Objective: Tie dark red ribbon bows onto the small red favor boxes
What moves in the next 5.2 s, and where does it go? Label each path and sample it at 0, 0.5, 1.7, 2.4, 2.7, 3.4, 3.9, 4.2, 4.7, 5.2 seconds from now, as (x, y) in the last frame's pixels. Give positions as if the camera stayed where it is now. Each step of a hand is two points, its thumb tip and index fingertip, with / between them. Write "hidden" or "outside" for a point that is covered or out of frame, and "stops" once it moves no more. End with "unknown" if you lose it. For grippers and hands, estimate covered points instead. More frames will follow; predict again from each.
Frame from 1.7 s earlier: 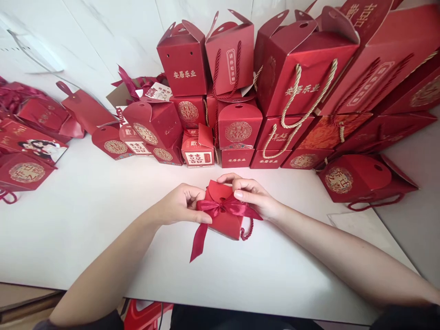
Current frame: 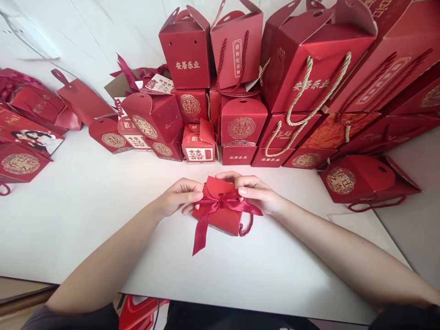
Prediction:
small red favor box with dark red ribbon bow: (221, 205) (223, 205) (205, 203) (215, 201) (217, 200) (216, 202) (217, 202) (221, 206) stops
left hand: (204, 195)/(194, 207) (202, 194)/(195, 206) (208, 200)/(183, 201) (212, 194)/(183, 201) (212, 193)/(185, 201) (214, 211)/(200, 202) (213, 212)/(211, 198) (215, 221)/(206, 206) (216, 220)/(212, 203) (216, 219)/(216, 199)
right hand: (238, 190)/(244, 201) (239, 184)/(243, 195) (200, 233)/(199, 234) (203, 244)/(216, 263) (191, 243)/(186, 261) (237, 202)/(249, 209) (247, 201)/(257, 213) (267, 203)/(269, 207) (229, 202)/(234, 204) (236, 192)/(247, 197)

